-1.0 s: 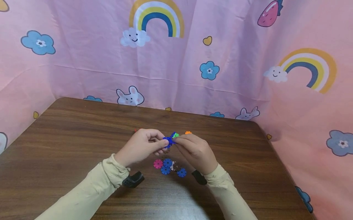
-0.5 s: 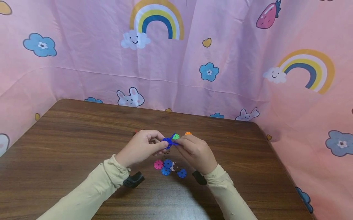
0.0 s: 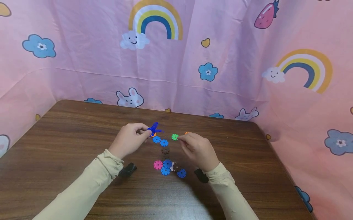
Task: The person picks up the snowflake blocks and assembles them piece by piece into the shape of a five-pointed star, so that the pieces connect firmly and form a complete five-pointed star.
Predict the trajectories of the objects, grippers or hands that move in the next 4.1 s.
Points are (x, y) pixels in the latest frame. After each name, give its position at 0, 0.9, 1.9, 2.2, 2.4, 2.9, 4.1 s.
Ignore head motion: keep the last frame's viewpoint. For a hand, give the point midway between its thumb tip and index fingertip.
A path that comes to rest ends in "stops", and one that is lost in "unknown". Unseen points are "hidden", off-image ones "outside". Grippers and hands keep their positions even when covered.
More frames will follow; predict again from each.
dark blue snowflake block assembly: (154, 129) (146, 139) (149, 140) (153, 136) (157, 132) (171, 130) (172, 132)
red and pink snowflake block assembly: (138, 132) (138, 132) (138, 132) (150, 130) (156, 126) (170, 126) (164, 128)
orange snowflake block: (154, 134) (154, 134) (154, 134) (154, 134) hidden hidden (149, 140)
left hand: (145, 133) (137, 142) (139, 139) (143, 136) (147, 131) (161, 130) (144, 139)
right hand: (174, 141) (176, 141) (179, 141) (180, 140) (181, 140) (181, 141) (184, 144)

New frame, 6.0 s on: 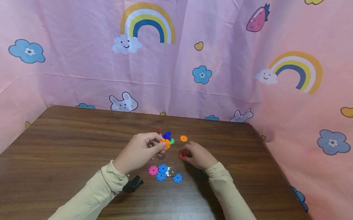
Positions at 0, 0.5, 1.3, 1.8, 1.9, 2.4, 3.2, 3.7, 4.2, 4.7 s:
red snowflake block: (182, 155) (179, 159) (176, 143) (174, 145) (174, 145) (172, 146) (169, 143) (168, 143) (168, 140) (169, 136)
brown snowflake block: (172, 172) (172, 172) (172, 172) (172, 172) (172, 172) (172, 172) (172, 170) (172, 168) (176, 148) (177, 141)
right hand: (176, 156) (173, 161) (172, 145) (169, 148) (168, 148) (165, 149) (166, 170) (168, 168) (170, 149) (173, 142)

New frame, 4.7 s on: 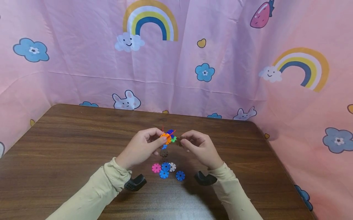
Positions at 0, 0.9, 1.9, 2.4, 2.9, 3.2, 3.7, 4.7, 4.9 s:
orange snowflake block: (166, 139) (167, 142) (166, 143) (148, 137) (150, 133) (158, 132) stops
red snowflake block: (172, 134) (173, 136) (170, 137) (153, 132) (154, 128) (161, 128) (154, 127) stops
brown snowflake block: (180, 139) (176, 140) (172, 141) (168, 136) (165, 133) (163, 131) (159, 127) stops
left hand: (161, 140) (162, 143) (160, 145) (142, 138) (143, 133) (150, 130) (149, 138) (150, 140) (152, 136)
right hand: (175, 140) (171, 142) (169, 143) (176, 138) (179, 138) (180, 138) (184, 138) stops

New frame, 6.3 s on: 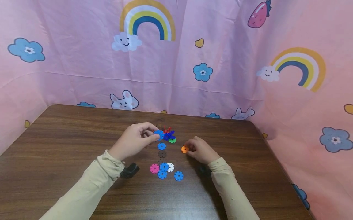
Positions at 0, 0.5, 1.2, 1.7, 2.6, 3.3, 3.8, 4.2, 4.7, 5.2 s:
light blue snowflake block: (159, 135) (163, 138) (166, 140) (168, 141) (167, 144) (166, 145) (166, 146) (166, 144) (163, 137) (164, 139)
orange snowflake block: (185, 149) (178, 141) (178, 136) (177, 137) (174, 142) (172, 144) (171, 145) (173, 142) (169, 134) (170, 137)
left hand: (154, 136) (158, 139) (161, 141) (162, 142) (160, 144) (160, 145) (160, 145) (160, 143) (158, 137) (159, 139)
right hand: (180, 150) (174, 143) (173, 138) (173, 139) (170, 143) (168, 144) (167, 145) (167, 142) (163, 155) (161, 167)

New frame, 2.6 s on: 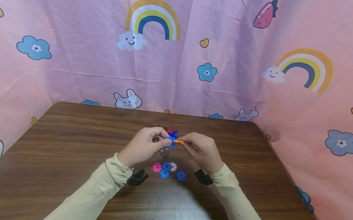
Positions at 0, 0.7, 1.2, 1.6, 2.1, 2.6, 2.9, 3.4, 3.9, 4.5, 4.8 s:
light blue snowflake block: (170, 143) (170, 144) (169, 145) (170, 143) (166, 137) (167, 139) (168, 138) (168, 139) (168, 137) (166, 136) (165, 134)
orange snowflake block: (179, 141) (176, 144) (175, 144) (177, 141) (173, 134) (175, 136) (175, 136) (176, 135) (175, 134) (173, 131) (173, 130)
white snowflake block: (173, 167) (173, 167) (173, 167) (173, 167) (173, 167) (173, 165) (173, 164) (176, 160) (176, 156) (183, 139) (183, 135)
left hand: (164, 143) (164, 144) (164, 144) (164, 142) (162, 136) (163, 138) (163, 138) (164, 140) (164, 140) (162, 137) (162, 135)
right hand: (173, 142) (172, 144) (171, 144) (170, 141) (166, 154) (164, 166) (165, 165) (169, 158) (171, 155) (179, 141) (178, 136)

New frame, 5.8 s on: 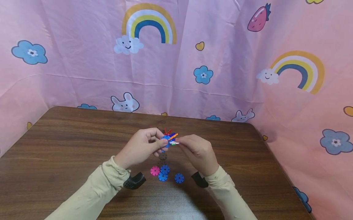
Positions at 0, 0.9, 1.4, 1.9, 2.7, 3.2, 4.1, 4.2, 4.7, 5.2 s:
brown snowflake block: (163, 156) (163, 156) (163, 156) (163, 157) (171, 157) (174, 159) (180, 138) stops
right hand: (171, 142) (167, 142) (160, 153) (162, 156) (165, 158) (169, 158) (174, 140) stops

